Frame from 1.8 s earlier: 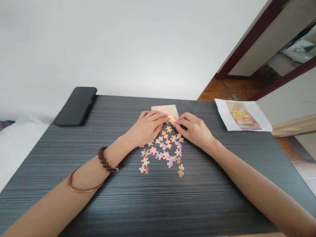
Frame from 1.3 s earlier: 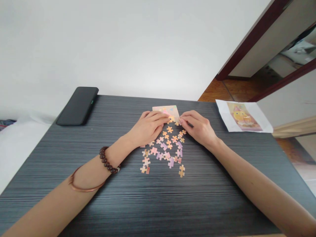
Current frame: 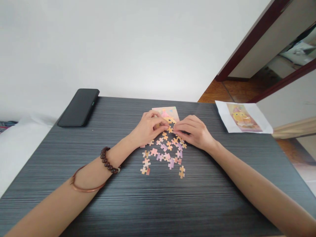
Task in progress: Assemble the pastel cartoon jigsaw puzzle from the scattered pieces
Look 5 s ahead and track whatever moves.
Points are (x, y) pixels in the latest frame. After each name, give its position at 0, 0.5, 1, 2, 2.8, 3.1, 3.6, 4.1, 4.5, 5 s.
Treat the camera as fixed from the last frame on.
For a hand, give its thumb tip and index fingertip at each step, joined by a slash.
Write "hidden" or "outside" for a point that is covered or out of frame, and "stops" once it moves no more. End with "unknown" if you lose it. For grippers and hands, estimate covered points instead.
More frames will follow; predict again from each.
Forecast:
yellow-orange puzzle piece: (170, 130) (170, 132) (172, 126) (173, 123) stops
yellow-orange puzzle piece: (179, 136) (179, 136) (179, 136) (179, 136) (179, 136) (179, 136) (179, 136) (179, 136) (181, 135) (180, 129)
left hand: (167, 127)/(168, 128) (167, 130)/(168, 130) (167, 128)/(168, 125) (167, 129)/(173, 125) (166, 128)/(172, 125) (165, 126)/(170, 123) (165, 129)/(169, 129) (170, 141)/(176, 137) (171, 143)/(178, 137) (158, 122)/(163, 121)
right hand: (175, 132)/(173, 132) (175, 134)/(172, 134) (177, 128)/(174, 129) (179, 126)/(176, 128) (184, 122)/(178, 122) (180, 122)/(175, 121) (186, 136)/(183, 134) (185, 139)/(184, 137) (183, 134)/(184, 134) (180, 130)/(180, 130)

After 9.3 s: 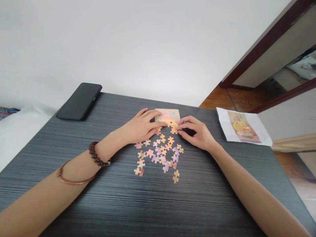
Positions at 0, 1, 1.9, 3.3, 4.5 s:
left hand: (157, 129)/(167, 125) (157, 127)/(165, 124) (157, 128)/(160, 115) (158, 131)/(163, 119) (159, 135)/(164, 137)
right hand: (180, 131)/(175, 131) (179, 127)/(176, 126) (180, 125)/(176, 120) (175, 137)/(171, 138) (176, 144)/(173, 143)

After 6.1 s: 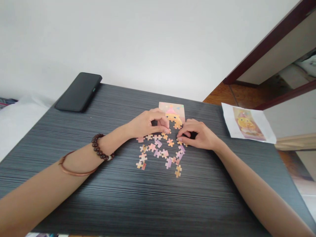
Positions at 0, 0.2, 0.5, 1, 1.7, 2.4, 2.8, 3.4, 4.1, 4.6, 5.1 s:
left hand: (170, 132)/(167, 131) (169, 127)/(167, 127) (166, 126)/(169, 128) (167, 124)/(171, 126) (163, 117)/(168, 119) (160, 126)/(167, 116) (162, 130)/(168, 118) (162, 131)/(168, 122) (164, 131)/(170, 124) (164, 129)/(169, 122) (162, 126)/(167, 117)
right hand: (177, 139)/(179, 140) (177, 138)/(180, 140) (177, 137)/(180, 139) (178, 137)/(180, 139) (178, 136)/(180, 138) (175, 133)/(169, 131) (174, 133)/(172, 133) (175, 134)/(172, 133) (176, 133)/(170, 132) (185, 122)/(179, 121) (183, 121)/(179, 116)

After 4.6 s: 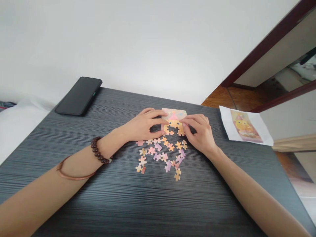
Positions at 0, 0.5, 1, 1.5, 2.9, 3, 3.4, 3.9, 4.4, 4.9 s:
left hand: (163, 132)/(168, 125) (161, 129)/(167, 121) (157, 132)/(160, 129) (166, 166)/(173, 144) (160, 137)/(163, 130) (160, 137)/(162, 129) (159, 139)/(163, 129) (158, 138)/(165, 132) (149, 139)/(151, 139) (159, 151)/(161, 149)
right hand: (184, 125)/(178, 124) (182, 124)/(178, 119) (182, 132)/(176, 131) (179, 153)/(174, 144) (183, 143)/(176, 132) (183, 143)/(177, 131) (183, 143)/(177, 131) (184, 144)/(176, 133) (192, 148)/(184, 144) (185, 152)/(180, 147)

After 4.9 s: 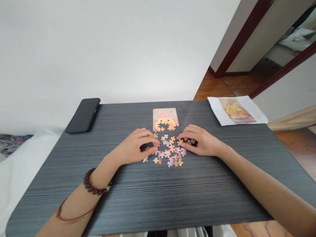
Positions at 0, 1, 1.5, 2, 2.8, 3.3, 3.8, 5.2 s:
left hand: (157, 148)/(160, 146) (145, 146)/(149, 144) (150, 145)/(154, 141) (159, 147)/(160, 145) (157, 140)/(156, 142) (150, 137)/(155, 137) (153, 140)/(155, 139) (157, 144)/(155, 138)
right hand: (181, 145)/(177, 141) (192, 141)/(183, 143) (184, 144)/(181, 143) stops

